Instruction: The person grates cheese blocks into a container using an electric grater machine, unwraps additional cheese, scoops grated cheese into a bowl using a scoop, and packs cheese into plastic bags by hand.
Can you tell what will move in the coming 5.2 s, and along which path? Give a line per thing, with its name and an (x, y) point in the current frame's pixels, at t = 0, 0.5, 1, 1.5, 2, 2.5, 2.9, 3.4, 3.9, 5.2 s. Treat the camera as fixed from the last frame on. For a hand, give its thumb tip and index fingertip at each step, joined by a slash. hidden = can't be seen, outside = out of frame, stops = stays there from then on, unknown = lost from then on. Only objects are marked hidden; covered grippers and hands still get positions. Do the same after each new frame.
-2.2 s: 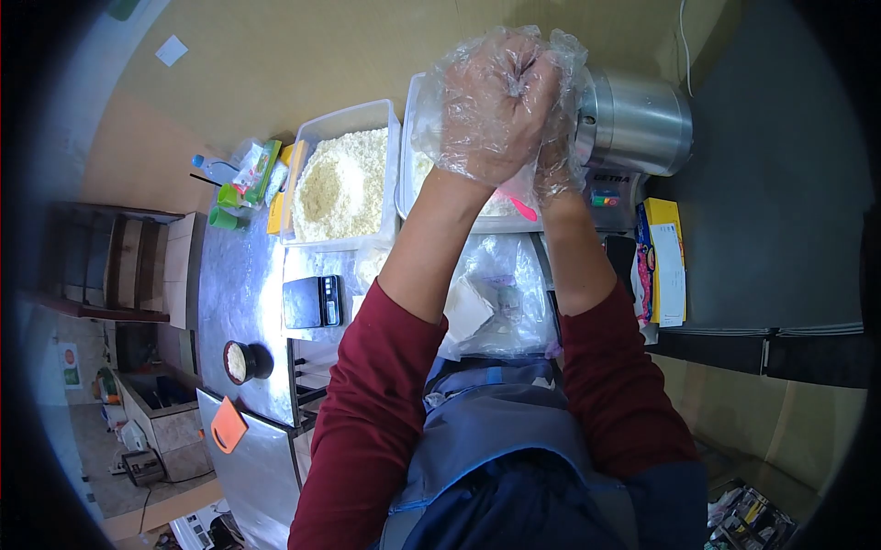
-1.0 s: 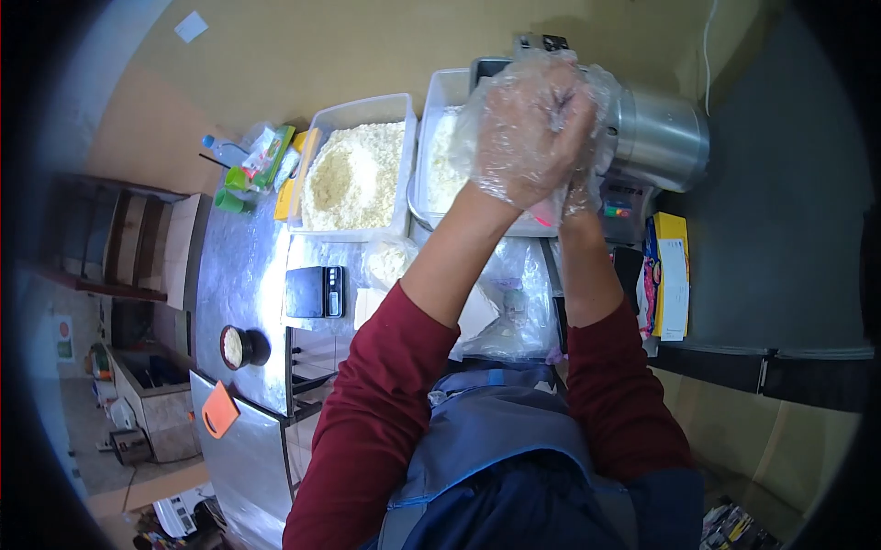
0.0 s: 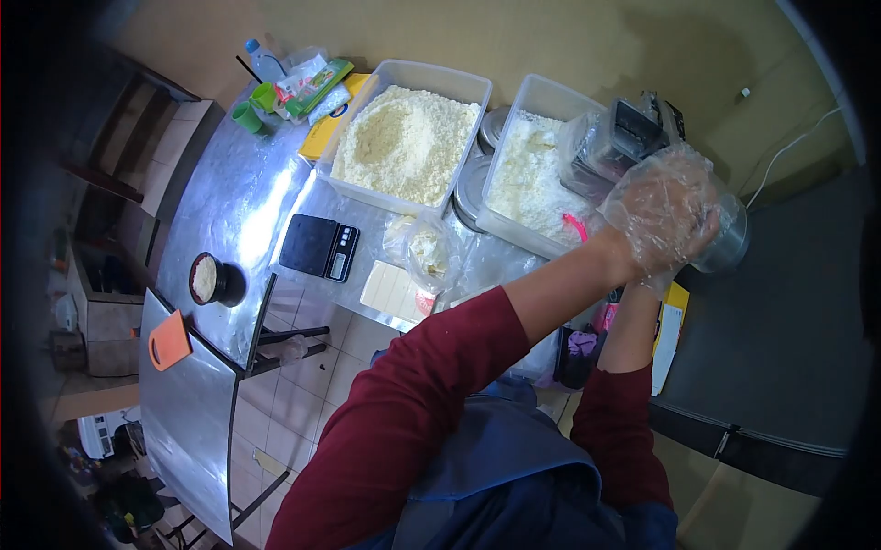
metal grater press lever: (661, 124) (663, 132) (652, 113) (671, 141) (713, 124) (720, 87) (689, 71) (689, 71) (689, 71) hidden
white cheese block in plastic bag: (488, 321) (488, 321) (488, 321) (488, 321) (488, 321) (488, 321) (488, 321) (479, 316) (482, 322) (466, 339)
left hand: (709, 216)/(702, 201) (712, 227)/(710, 197) (704, 175)/(705, 151) (432, 143)/(445, 128) (431, 264)/(437, 260) (405, 318)/(407, 317) (436, 352)/(431, 349) (453, 348)/(455, 340) (468, 351)/(477, 339) (431, 343)/(446, 327)
right hand: (683, 199)/(675, 201) (674, 218)/(656, 226) (722, 168)/(686, 186) (701, 192)/(661, 200) (775, 93)/(776, 97) outside (597, 193)/(606, 138) (497, 310)/(507, 292) (487, 381)/(497, 327) (556, 347)/(553, 328)

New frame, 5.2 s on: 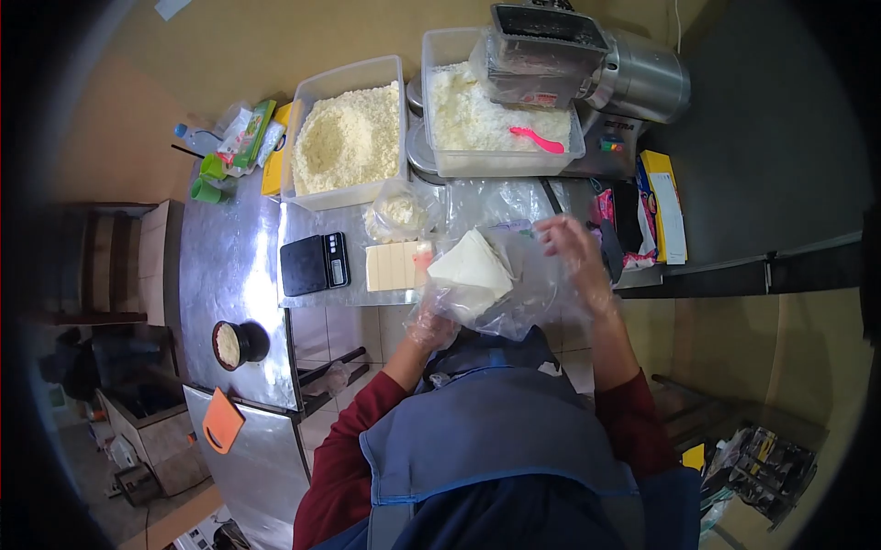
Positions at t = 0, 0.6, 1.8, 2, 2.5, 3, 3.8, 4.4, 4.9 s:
white cheese block in plastic bag: (472, 275) (477, 297) (428, 270) (410, 269) (392, 231) (365, 233) (318, 280) (318, 286) (483, 298)
left hand: (442, 293)/(451, 275) (461, 309)/(465, 295) (398, 303)/(410, 278) (402, 308)/(390, 275) (397, 269)/(358, 227) (343, 251)/(336, 230) (304, 306)/(286, 290) (295, 334)/(307, 298) (472, 293)/(449, 251)
right hand: (550, 235)/(541, 223) (515, 300)/(515, 302) (515, 309)/(498, 294) (471, 287)/(451, 283) (426, 256)/(403, 258) (448, 253)/(423, 253) (434, 282)/(430, 291) (399, 273)/(374, 226) (494, 329)/(516, 276)

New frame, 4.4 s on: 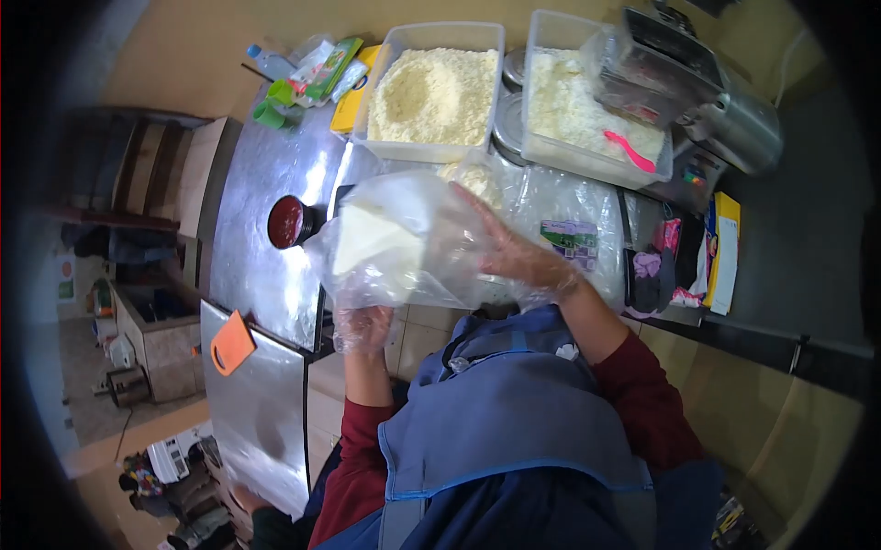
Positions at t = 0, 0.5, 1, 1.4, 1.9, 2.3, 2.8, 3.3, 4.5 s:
white cheese block in plastic bag: (383, 242) (546, 295) (592, 341) (676, 378) (704, 384) (729, 384) (794, 288) hidden hidden
dark lower refrigerator door: (736, 338) (736, 338) (736, 338) (763, 370) (778, 364) (763, 432) (756, 453) (761, 453) (731, 347)
left hand: (341, 283)/(362, 248) (537, 289)/(523, 238) (599, 329)/(596, 299) (689, 370)/(685, 351) (719, 372)/(714, 363) (745, 374)/(737, 365) (802, 279)/(798, 276) (802, 262)/(797, 255) (576, 331)/(573, 307)
right hand: (475, 251)/(459, 195) (553, 333)/(590, 287) (781, 400)/(788, 391) (797, 377)/(798, 382) (779, 412)/(783, 416) (767, 480)/(768, 482) (756, 503)/(759, 498) (759, 499)/(761, 493) (751, 349)/(766, 360)

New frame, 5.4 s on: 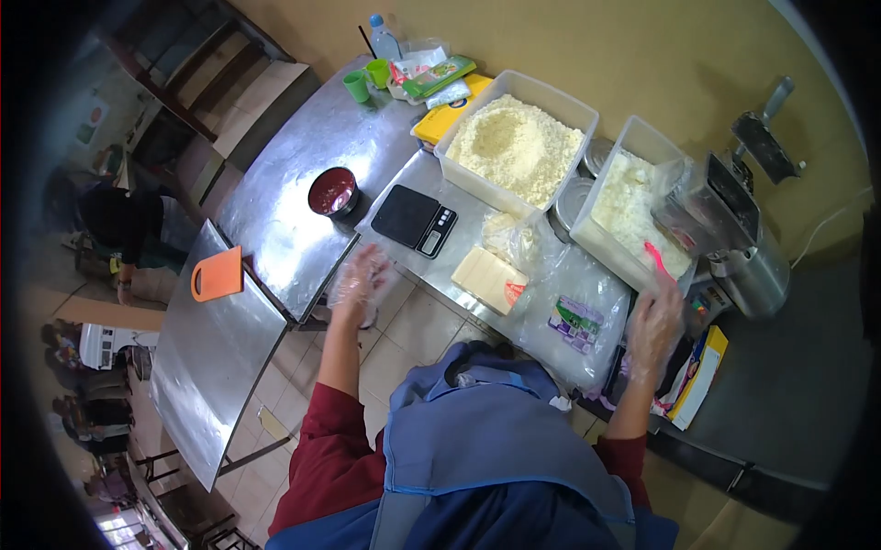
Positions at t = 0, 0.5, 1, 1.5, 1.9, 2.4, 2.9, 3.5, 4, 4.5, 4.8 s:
stack of red and black bowls: (335, 192) (335, 192) (335, 192) (332, 200) (330, 144) (538, 100) (594, 237) (576, 343) (546, 408) (531, 442) (527, 423)
pink plastic scoop: (657, 258) (657, 258) (657, 258) (638, 242) (636, 229) (634, 237) stops
left hand: (375, 258)/(379, 248) (393, 279)/(393, 267) (300, 222)/(287, 217) (321, 215)/(327, 212) (322, 159)/(327, 155) (498, 116)/(513, 120) (544, 235)/(569, 247) (524, 349)/(549, 352) (500, 422)/(529, 420) (486, 453)/(510, 452) (487, 441)/(513, 434)
right hand: (643, 296)/(653, 273) (674, 272)/(682, 273) (668, 282)/(676, 284) (637, 272)/(645, 268) (634, 244)/(629, 254) (648, 329)/(640, 336) (364, 406)/(364, 405) (432, 436)/(429, 434) (462, 466)/(459, 457) (456, 478)/(455, 475) (459, 469)/(456, 466)

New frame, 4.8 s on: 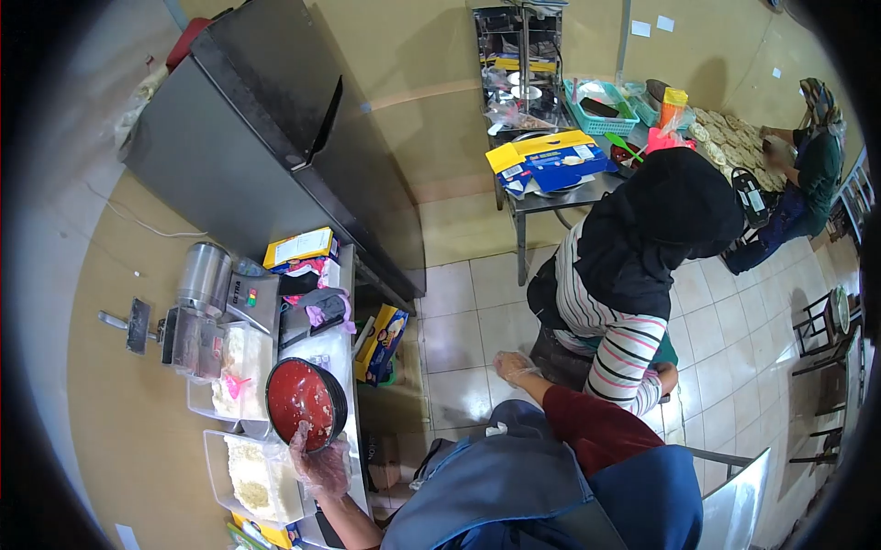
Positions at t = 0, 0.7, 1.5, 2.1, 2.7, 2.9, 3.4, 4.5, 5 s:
stack of red and black bowls: (306, 404) (378, 380) (238, 541) (227, 548) (249, 540) (250, 533) (253, 525) stops
pink plastic scoop: (237, 385) (237, 385) (237, 385) (229, 390) (201, 401) (206, 453) (258, 474) (214, 508) (252, 481)
left hand: (298, 434)/(303, 414) (366, 417)/(377, 397) outside/(235, 546) outside outside/(254, 549) (248, 542)/(249, 538) (254, 537)/(258, 544) stops
right hand: (492, 361)/(497, 362) (502, 368)/(502, 367) (422, 362)/(427, 366) (237, 380)/(237, 371) (205, 384)/(198, 384) (208, 435)/(203, 434) (259, 468)/(262, 460) (223, 495)/(215, 498) (253, 474)/(257, 468)

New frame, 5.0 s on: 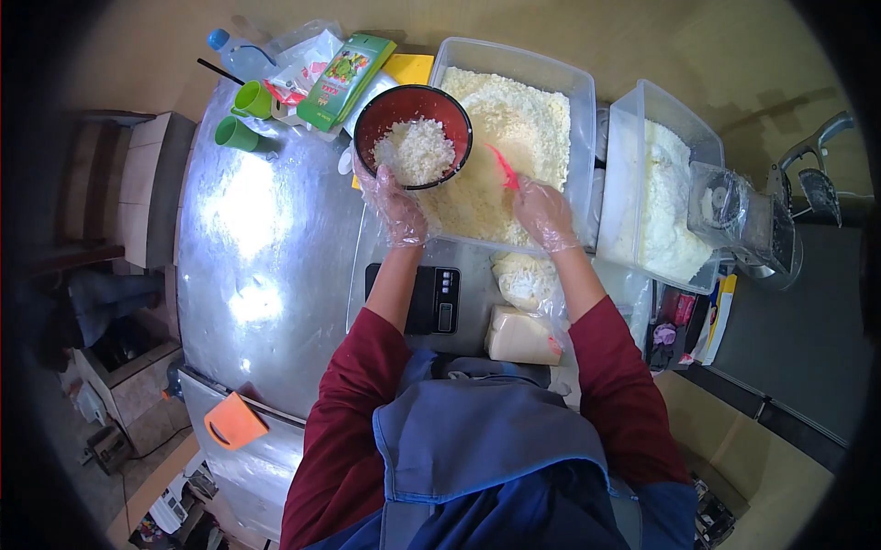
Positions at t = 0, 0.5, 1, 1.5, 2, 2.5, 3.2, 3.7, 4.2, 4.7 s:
stack of red and black bowls: (413, 137) (417, 136) (417, 137) (418, 137) (420, 137) (421, 138) (428, 137) (461, 178) (385, 182) (427, 180)
pink plastic scoop: (505, 169) (545, 158) (540, 143) (510, 204) (529, 148) (538, 155) (529, 185) (514, 189) (513, 214) (560, 186)
left hand: (386, 166)/(362, 142) (392, 165)/(366, 142) (392, 164)/(365, 140) (393, 163)/(365, 141) (393, 162)/(366, 140) (396, 162)/(368, 138) (397, 159)/(375, 135) (401, 186)/(417, 171) (328, 206)/(341, 186) (377, 197)/(371, 175)
right hand: (521, 184)/(527, 189) (557, 186)/(554, 175) (566, 176)/(564, 148) (508, 207)/(511, 212) (545, 175)/(541, 150) (555, 187)/(555, 155) (540, 205)/(529, 206) (547, 237)/(547, 188) (527, 226)/(537, 228) (577, 209)/(573, 202)

